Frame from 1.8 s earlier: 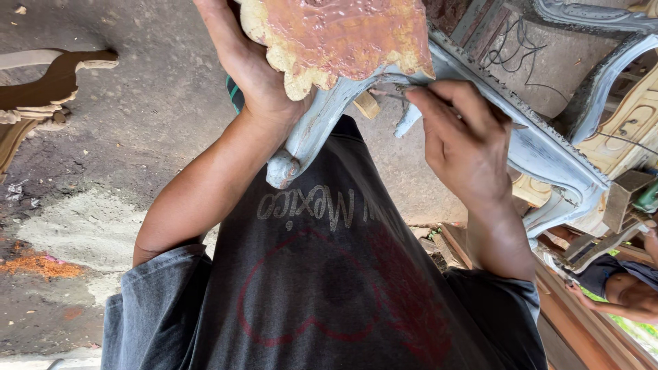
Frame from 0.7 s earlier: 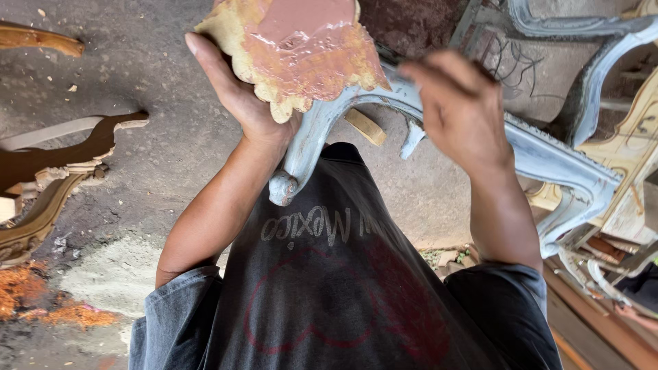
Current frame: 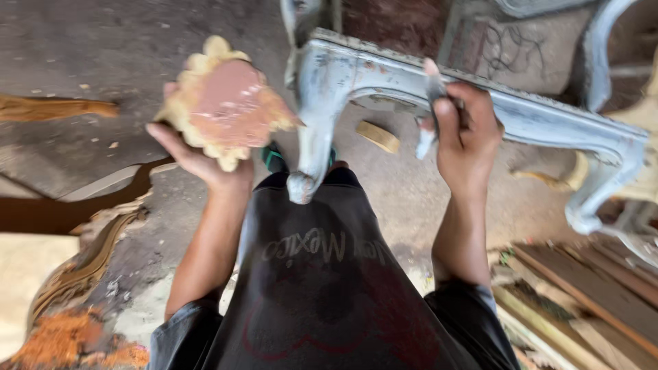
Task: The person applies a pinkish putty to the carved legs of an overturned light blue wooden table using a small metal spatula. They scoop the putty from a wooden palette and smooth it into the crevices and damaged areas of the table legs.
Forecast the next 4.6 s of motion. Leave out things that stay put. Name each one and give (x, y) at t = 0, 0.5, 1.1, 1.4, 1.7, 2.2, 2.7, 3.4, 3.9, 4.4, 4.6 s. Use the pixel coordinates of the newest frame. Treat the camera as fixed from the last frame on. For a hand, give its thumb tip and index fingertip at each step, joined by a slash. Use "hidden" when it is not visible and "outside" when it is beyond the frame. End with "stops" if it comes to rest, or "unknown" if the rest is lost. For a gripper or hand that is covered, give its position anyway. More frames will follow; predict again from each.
scalloped wooden palette with pink putty: (226, 105) (293, 200) (214, 203) (110, 114) outside outside outside outside outside outside outside
small metal spatula: (436, 95) (387, 220) (297, 216) (204, 170) (161, 138) (296, 74) (345, 82) (358, 90) (362, 80) (362, 79) (358, 82)
left hand: (143, 127)/(174, 80) (213, 238)/(248, 181) (110, 231)/(166, 180) outside/(64, 74) outside outside outside outside outside outside outside
right hand: (446, 100)/(449, 88) (395, 226)/(397, 216) (312, 231)/(303, 216) (210, 191)/(196, 175) (172, 149)/(172, 135) (295, 84)/(308, 78) (330, 99)/(357, 82) (342, 94)/(367, 77) (343, 93)/(367, 73) (344, 80)/(367, 67) (341, 87)/(364, 71)

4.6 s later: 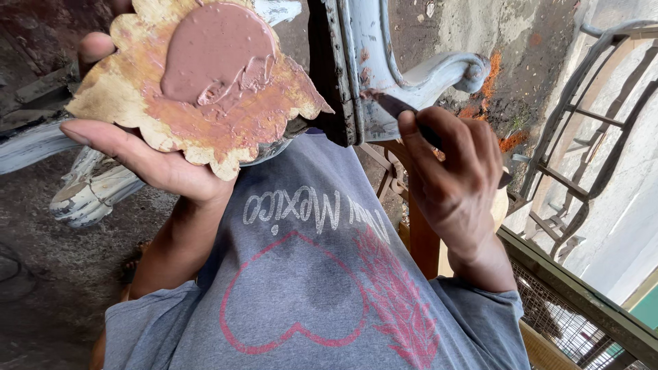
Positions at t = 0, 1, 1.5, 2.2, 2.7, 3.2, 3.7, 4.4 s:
scalloped wooden palette with pink putty: (204, 78) (198, 99) (195, 98) (197, 99) (197, 100) (200, 101) stops
small metal spatula: (409, 117) (386, 125) (393, 123) (394, 118) (396, 100) (416, 100) (423, 103) (434, 99)
left hand: (67, 135)/(124, 69) (62, 151)/(123, 84) (63, 150)/(117, 85) (67, 147)/(120, 82) (75, 153)/(127, 92) (82, 153)/(135, 94) (90, 151)/(129, 86) (89, 148)/(139, 86)
right hand: (411, 133)/(401, 115) (400, 142)/(390, 124) (407, 135)/(400, 117) (412, 129)/(400, 116) (410, 118)/(399, 108) (422, 109)/(403, 101) (423, 113)/(414, 98) (426, 107)/(417, 96)

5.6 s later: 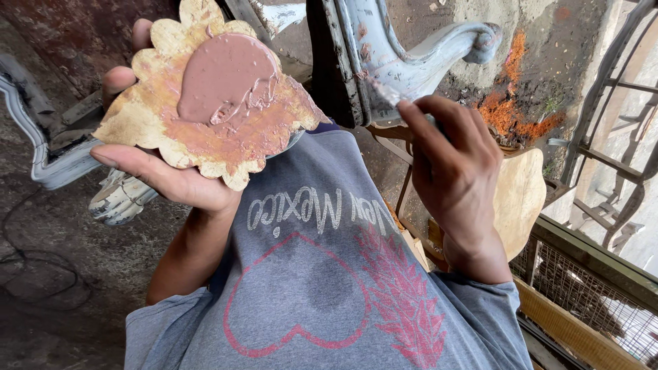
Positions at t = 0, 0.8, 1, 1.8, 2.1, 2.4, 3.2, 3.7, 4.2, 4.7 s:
scalloped wooden palette with pink putty: (213, 99) (214, 99) (213, 97) (207, 102) (204, 99) (204, 100) (198, 99) (184, 107) (183, 138) (185, 119)
small metal spatula: (401, 103) (392, 97) (398, 78) (401, 80) (399, 91) (402, 96) (483, 106) (533, 111) (556, 103) (572, 78)
left hand: (95, 150)/(142, 84) (97, 149)/(144, 82) (99, 145)/(150, 83) (94, 154)/(136, 88) (89, 155)/(131, 87) (88, 157)/(133, 86) (79, 152)/(123, 88) (75, 171)/(109, 94) (92, 211)/(115, 138) (103, 198)/(112, 123)
right hand: (412, 126)/(404, 104) (417, 119)/(404, 103) (425, 89)/(409, 82) (415, 85)/(405, 76) (410, 116)/(410, 89) (423, 96)/(410, 88) (492, 109)/(496, 96) (540, 125)/(554, 114) (556, 92)/(548, 89) (548, 64)/(548, 64)

